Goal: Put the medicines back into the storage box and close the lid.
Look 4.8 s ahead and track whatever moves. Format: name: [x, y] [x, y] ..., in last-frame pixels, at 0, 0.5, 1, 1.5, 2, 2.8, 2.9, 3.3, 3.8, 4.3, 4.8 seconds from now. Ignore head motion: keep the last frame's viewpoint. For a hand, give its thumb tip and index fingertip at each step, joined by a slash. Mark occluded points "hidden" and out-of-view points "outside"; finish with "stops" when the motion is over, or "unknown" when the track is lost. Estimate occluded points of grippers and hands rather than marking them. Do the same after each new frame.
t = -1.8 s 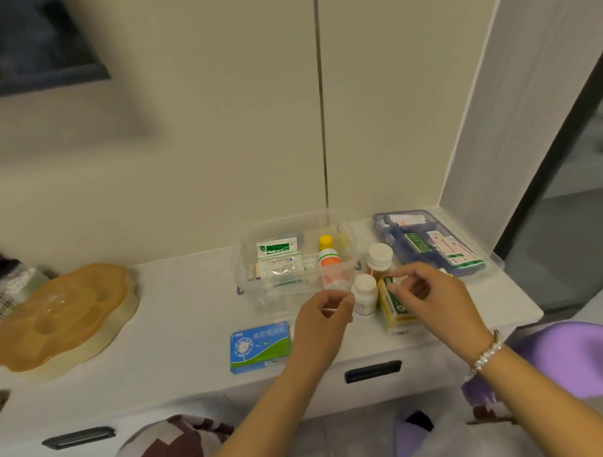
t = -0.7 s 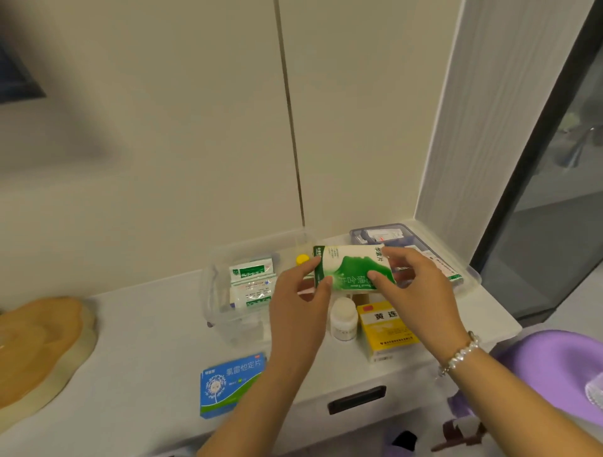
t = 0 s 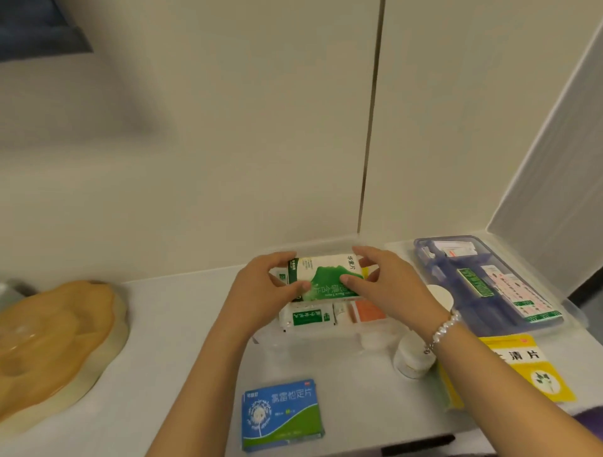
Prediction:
green and white medicine box: [326, 277] [314, 314] [305, 326] [305, 331] [315, 339] stops
yellow medicine box: [514, 367] [514, 367] [514, 367] [514, 367] [514, 367] [514, 367] [514, 367] [514, 367] [514, 367] [514, 367] [497, 370]
white and green medicine sachet: [311, 315] [311, 315] [311, 315] [311, 315] [309, 298] [304, 295] [303, 295] [301, 292] [301, 299] stops
left hand: [310, 280]/[298, 247] [297, 288]/[292, 271] [272, 275]/[265, 252] [270, 271]/[265, 252] [279, 276]/[270, 254] [279, 272]/[267, 253] [278, 271]/[268, 253] [279, 270]/[267, 253] [279, 276]/[266, 258] [405, 331]/[404, 317] [473, 376]/[456, 364]
right hand: [340, 270]/[350, 236] [321, 293]/[327, 292] [315, 304]/[315, 302] [321, 306]/[320, 311] [333, 291]/[328, 280] [320, 278]/[318, 281] [322, 275]/[319, 278] [317, 273]/[318, 274] [341, 269]/[334, 263] [465, 342]/[458, 326] [504, 374]/[517, 338]

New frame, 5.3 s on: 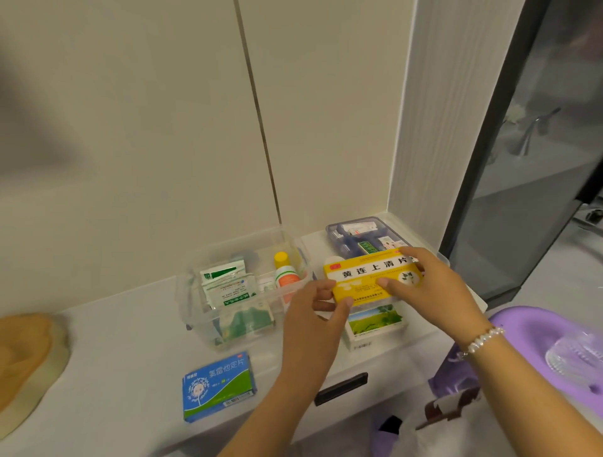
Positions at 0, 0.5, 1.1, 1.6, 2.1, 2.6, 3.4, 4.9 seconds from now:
yellow medicine box: [372, 277] [274, 250] [229, 279] [223, 300] [230, 306] stops
white medicine box with landscape picture: [375, 321] [375, 321] [375, 321] [375, 321] [375, 321] [375, 321] [377, 325] [232, 266]
left hand: [348, 296]/[338, 281] [246, 265]/[239, 247] [199, 276]/[190, 275] [195, 286]/[178, 271] [199, 280]/[177, 271] [289, 289]/[291, 287] [353, 326]/[357, 318] [185, 275]/[183, 270]
right hand: [380, 277]/[396, 244] [297, 252]/[313, 220] [257, 260]/[258, 239] [256, 290]/[271, 290] [250, 272]/[250, 264] [342, 273]/[339, 264] [380, 314]/[394, 314] [237, 250]/[238, 232]

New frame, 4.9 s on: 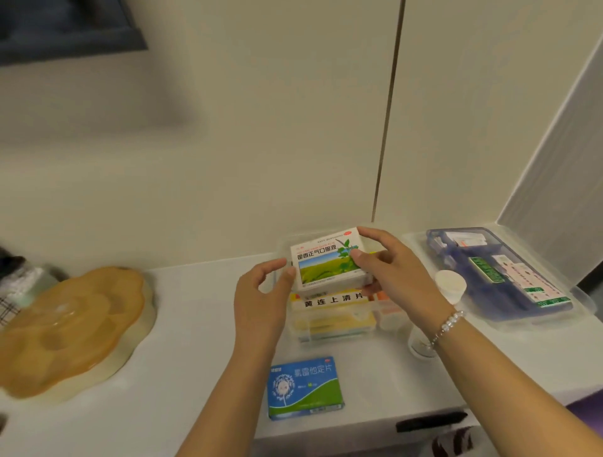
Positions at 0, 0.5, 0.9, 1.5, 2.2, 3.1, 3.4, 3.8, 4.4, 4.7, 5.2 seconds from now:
white medicine box with landscape picture: [329, 261] [317, 290] [318, 292] stops
white pill bottle with blue stripe: [421, 343] [421, 343] [421, 343] [421, 343] [438, 329] [434, 327] [400, 289] [353, 254] [320, 253] [323, 255] [379, 262]
brown pill bottle with white cap: [449, 287] [449, 287] [449, 287] [449, 287] [449, 287] [451, 296] [477, 288] [410, 252] [361, 285] [363, 287] [370, 289]
left hand: [289, 265]/[286, 258] [288, 275]/[275, 256] [293, 276]/[276, 256] [379, 292]/[377, 279] [446, 334]/[445, 306] [452, 322]/[440, 302] [408, 287]/[405, 269] [349, 240]/[353, 232] [315, 237]/[308, 228] [319, 241]/[311, 230] [378, 245]/[372, 234]
right hand: [351, 247]/[352, 227] [332, 279]/[339, 270] [334, 284]/[344, 282] [426, 295]/[422, 288] [450, 313]/[448, 306] [443, 289]/[442, 268] [474, 253]/[469, 245] [417, 222]/[413, 211] [356, 265]/[351, 259] [355, 267]/[352, 254] [385, 245]/[378, 227]

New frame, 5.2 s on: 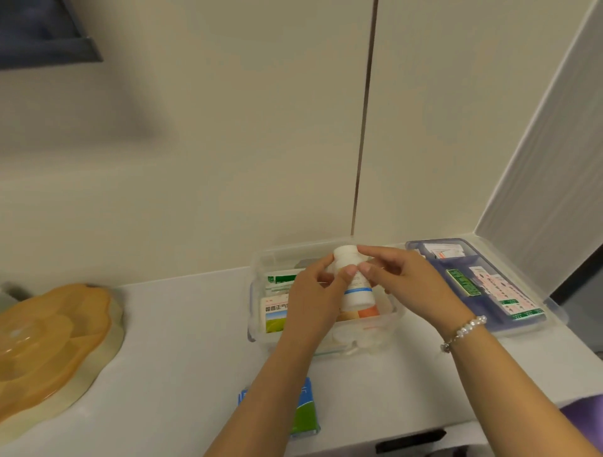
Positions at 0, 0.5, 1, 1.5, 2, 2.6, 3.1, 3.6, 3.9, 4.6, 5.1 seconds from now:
white pill bottle with blue stripe: [354, 279] [371, 294] [371, 294] [374, 310] [377, 328] stops
purple compartment tray: [474, 284] [474, 284] [474, 284] [474, 284] [484, 284] [486, 270] [426, 230] [345, 260] [333, 270] [326, 276] [323, 282]
left hand: [352, 262]/[346, 250] [360, 274]/[355, 278] [362, 285]/[361, 278] [391, 282]/[398, 272] [472, 289]/[454, 279] [466, 292]/[453, 284] [431, 262]/[401, 250] [264, 265]/[269, 259] [247, 272]/[267, 286] [252, 282]/[250, 302] [257, 289]/[250, 304]
right hand: [360, 261]/[354, 243] [370, 279]/[369, 261] [368, 291]/[361, 274] [427, 280]/[421, 272] [495, 316]/[506, 314] [497, 306]/[521, 293] [473, 261]/[494, 246] [415, 263]/[411, 247] [398, 260]/[386, 257] [392, 259]/[380, 254] [385, 268]/[386, 264]

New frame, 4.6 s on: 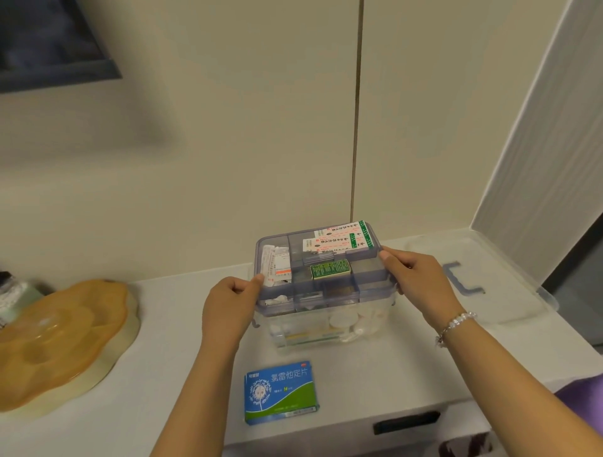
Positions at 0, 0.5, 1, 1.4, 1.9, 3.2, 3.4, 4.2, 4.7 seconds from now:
clear lid with purple handle: [474, 277] [474, 277] [474, 277] [480, 277] [485, 273] [324, 259] [320, 260] [320, 269] [312, 248]
clear plastic storage box: [323, 311] [323, 311] [323, 311] [323, 311] [323, 311] [323, 311] [323, 311] [323, 313] [317, 289]
left hand: [255, 272]/[254, 290] [260, 278]/[254, 292] [289, 270]/[292, 265] [404, 287]/[412, 280] [450, 288]/[457, 280] [249, 236]/[243, 233] [243, 249]/[242, 248] [257, 274]/[251, 279] [258, 252]/[245, 249]
right hand: [384, 249]/[374, 245] [378, 258]/[380, 255] [399, 265]/[397, 263] [464, 316]/[465, 305] [478, 296]/[477, 305] [409, 218]/[391, 212] [384, 234]/[388, 215] [370, 246]/[377, 238] [358, 228]/[360, 240]

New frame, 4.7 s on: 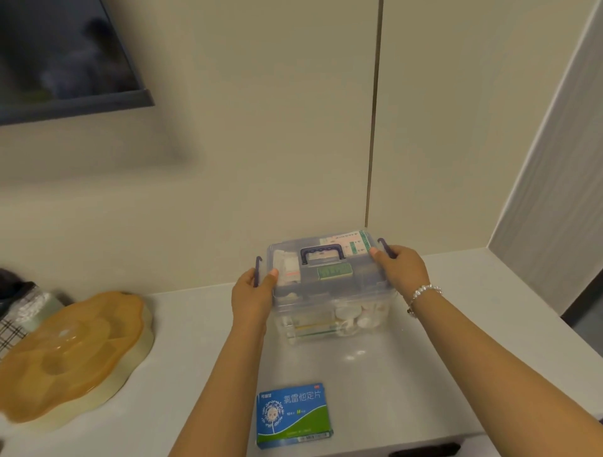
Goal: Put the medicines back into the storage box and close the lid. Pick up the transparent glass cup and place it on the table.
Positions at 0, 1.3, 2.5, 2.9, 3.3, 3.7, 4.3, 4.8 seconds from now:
transparent ribbed glass cup: outside outside outside outside outside [558, 332] [367, 351] [358, 360]
left hand: [273, 269]/[260, 266] [561, 339]/[565, 335] outside outside outside [599, 343]/[555, 277] [365, 362]/[350, 318] [354, 372]/[341, 335]
right hand: [373, 247]/[374, 259] outside outside outside outside outside [379, 369]/[376, 315] [368, 376]/[366, 326]

